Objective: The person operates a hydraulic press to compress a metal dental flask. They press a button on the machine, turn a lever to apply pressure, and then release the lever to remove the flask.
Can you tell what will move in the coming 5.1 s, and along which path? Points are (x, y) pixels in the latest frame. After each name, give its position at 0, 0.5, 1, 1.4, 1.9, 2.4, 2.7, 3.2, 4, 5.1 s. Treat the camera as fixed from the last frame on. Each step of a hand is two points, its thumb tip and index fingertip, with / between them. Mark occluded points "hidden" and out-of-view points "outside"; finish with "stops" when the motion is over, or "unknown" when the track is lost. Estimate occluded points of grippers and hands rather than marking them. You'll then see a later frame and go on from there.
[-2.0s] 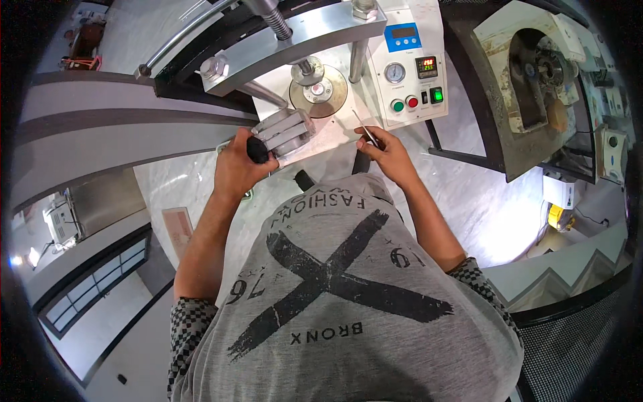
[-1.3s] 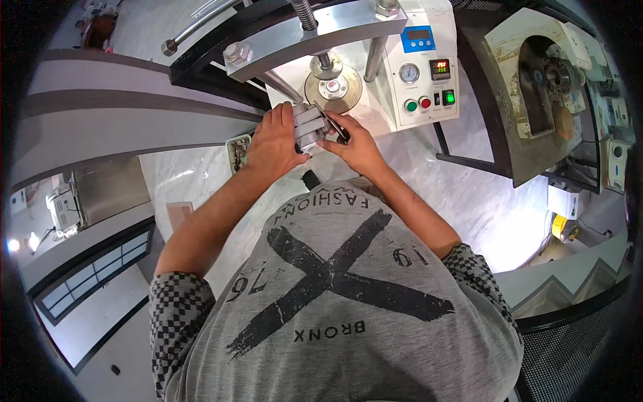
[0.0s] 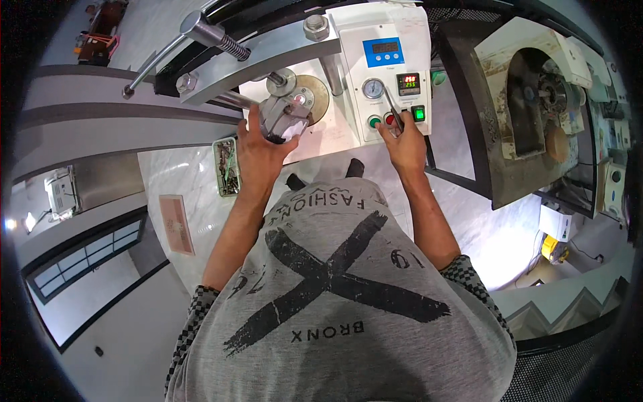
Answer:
metal dental flask: (284, 118) (281, 123) (276, 124) (281, 140) (281, 141) (281, 142) (280, 144) (282, 144) (274, 146) (273, 152)
black cloth: (273, 138) (268, 147) (256, 151) (255, 160) (254, 160) (253, 162) (250, 161) (258, 162) (247, 164) (261, 192)
left hand: (293, 139)/(255, 106) (284, 153)/(249, 118) (269, 157)/(246, 137) (260, 168)/(249, 139) (265, 164)/(260, 116) (263, 166)/(252, 130) (259, 167)/(250, 138) (262, 165)/(248, 128) (262, 168)/(249, 144) (255, 146)/(274, 158)
right hand: (377, 125)/(396, 124) (377, 124)/(393, 125) (377, 125)/(394, 128) (377, 126)/(393, 128) (378, 125)/(393, 127) (380, 125)/(395, 127) (381, 125)/(395, 127) (379, 124)/(394, 127) (288, 167)/(278, 119) (298, 176)/(294, 168)

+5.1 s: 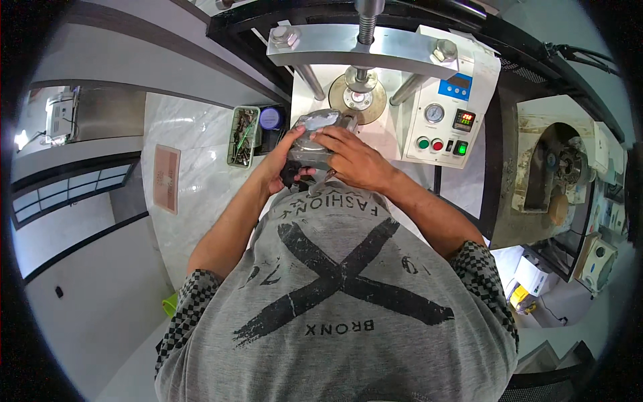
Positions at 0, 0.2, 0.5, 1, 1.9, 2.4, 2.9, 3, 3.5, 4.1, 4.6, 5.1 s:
metal dental flask: (316, 139) (316, 132) (304, 132) (312, 129) (320, 134) stops
black cloth: (291, 175) (298, 176) (279, 174) (282, 161) (289, 137) (284, 136) (257, 104) (293, 104) (288, 124) (288, 125) (279, 132) (279, 138)
left hand: (301, 126)/(312, 145) (300, 136)/(308, 144) (302, 153)/(279, 124) (302, 153)/(304, 106) (304, 148)/(299, 114) (285, 147)/(286, 120) (264, 117)/(263, 103) (273, 136)/(282, 119) (280, 148)/(295, 110) (284, 145)/(291, 115) (289, 152)/(293, 119) (290, 153)/(291, 121)
right hand: (335, 170)/(336, 162) (332, 177)/(336, 169) (324, 167)/(334, 140) (313, 157)/(321, 119) (321, 159)/(340, 122) (321, 156)/(343, 111) (320, 153)/(343, 109) (321, 153)/(343, 109) (322, 153)/(344, 109) (322, 156)/(342, 113) (326, 153)/(344, 110) (326, 153)/(346, 112)

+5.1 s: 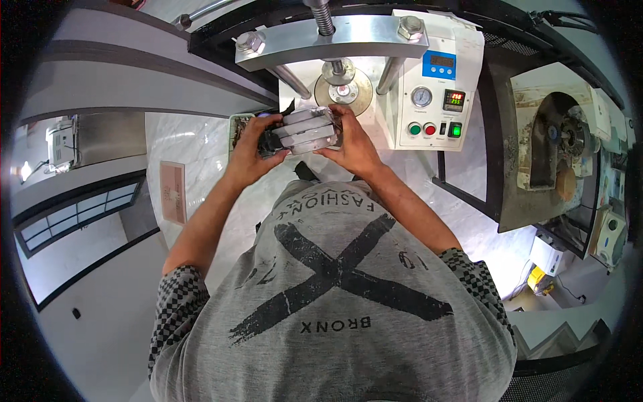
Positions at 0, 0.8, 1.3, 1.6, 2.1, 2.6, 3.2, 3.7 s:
metal dental flask: (306, 131) (314, 134) (324, 124) (324, 124) (326, 122) (299, 137) (319, 101) (323, 90)
dark-handled knife: hidden hidden (332, 117) (332, 119) (331, 117) (356, 128) (445, 140) (435, 120)
black cloth: (269, 141) (314, 138) (323, 133) (322, 134) (328, 137) (305, 118) (301, 127) (309, 116)
left hand: (282, 155)/(279, 123) (312, 155)/(298, 110) (325, 143)/(318, 110) (326, 145)/(316, 106) (327, 145)/(317, 105) (307, 124)/(285, 102) (309, 128)/(291, 110) (320, 110)/(300, 100)
right hand: (318, 151)/(333, 107) (319, 145)/(334, 107) (321, 147)/(334, 106) (321, 147)/(334, 108) (322, 147)/(335, 108) (334, 149)/(352, 128) (414, 141)/(434, 146) (409, 128)/(428, 132)

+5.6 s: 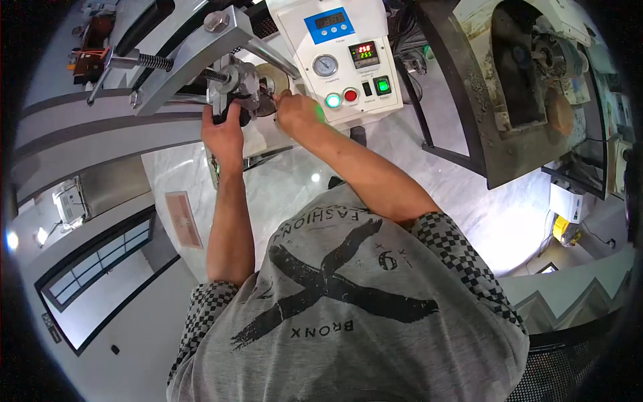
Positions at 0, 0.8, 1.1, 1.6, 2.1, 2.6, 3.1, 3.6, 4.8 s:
metal dental flask: (237, 88) (234, 88) (239, 88) (244, 84) (244, 79) (242, 80) (243, 79) (243, 81) (234, 129)
dark-handled knife: hidden hidden hidden hidden hidden (281, 109) (287, 115) (287, 115) (278, 122)
black cloth: (233, 113) (235, 112) (236, 111) (249, 106) (248, 100) (248, 102) (253, 102) (252, 104) (240, 157)
press screw with lever handle: (138, 59) (138, 59) (138, 59) (138, 59) (138, 59) (138, 59) (138, 59) (117, 72) (186, 33)
left hand: (235, 99)/(225, 101) (237, 102)/(223, 105) (242, 102)/(229, 103) (251, 97)/(231, 99) (252, 91)/(233, 92) (252, 94)/(234, 95) (255, 95)/(234, 94) (256, 96)/(241, 99) (232, 148)/(237, 143)
right hand: (270, 102)/(284, 105) (270, 97)/(283, 103) (272, 96)/(283, 102) (278, 93)/(293, 97) (280, 95)/(293, 98) (303, 138)/(300, 126) (365, 94)/(387, 59) (87, 133)/(104, 75) (286, 133)/(296, 124)

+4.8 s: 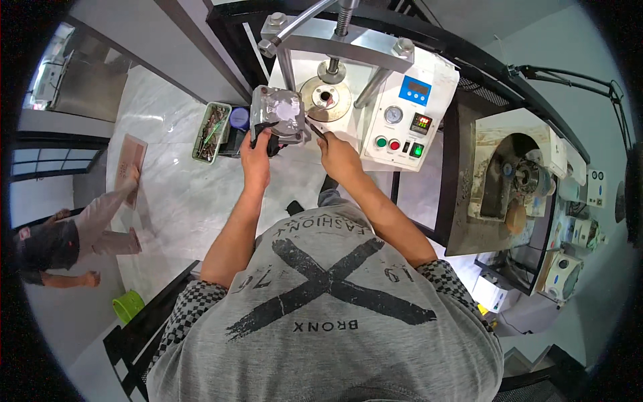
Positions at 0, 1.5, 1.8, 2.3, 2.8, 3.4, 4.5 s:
dark-handled knife: (315, 131) (308, 137) (303, 146) (301, 143) (306, 143) (306, 154) (312, 132)
left hand: (267, 128)/(271, 126) (261, 133)/(268, 131) (260, 133)/(267, 132) (259, 133)/(267, 131) (256, 132)/(266, 130) (259, 133)/(266, 131) (246, 132)/(258, 130)
right hand: (319, 144)/(327, 141) (310, 149)/(313, 136) (305, 163)/(306, 150) (304, 143)/(297, 146) (311, 153)/(312, 158) (313, 162)/(302, 176) (319, 137)/(309, 147)

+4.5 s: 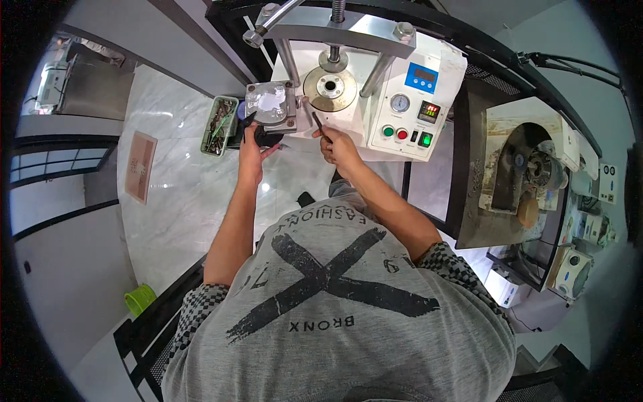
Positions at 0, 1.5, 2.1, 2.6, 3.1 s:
metal dental flask: (271, 106) (279, 102) (274, 104) (248, 120) (192, 192)
dark-handled knife: (318, 123) (309, 76) (404, 151) (436, 171) (446, 147)
black cloth: (263, 135) (271, 132) (262, 137) (236, 158) (200, 231)
left hand: (251, 125)/(263, 122) (259, 122)/(265, 120) (256, 124)/(257, 123) (234, 149)/(230, 139) (191, 225)/(191, 209)
right hand: (325, 127)/(315, 137) (324, 84)/(332, 84) (400, 163)/(400, 163) (434, 183)/(429, 186) (425, 151)/(432, 160)

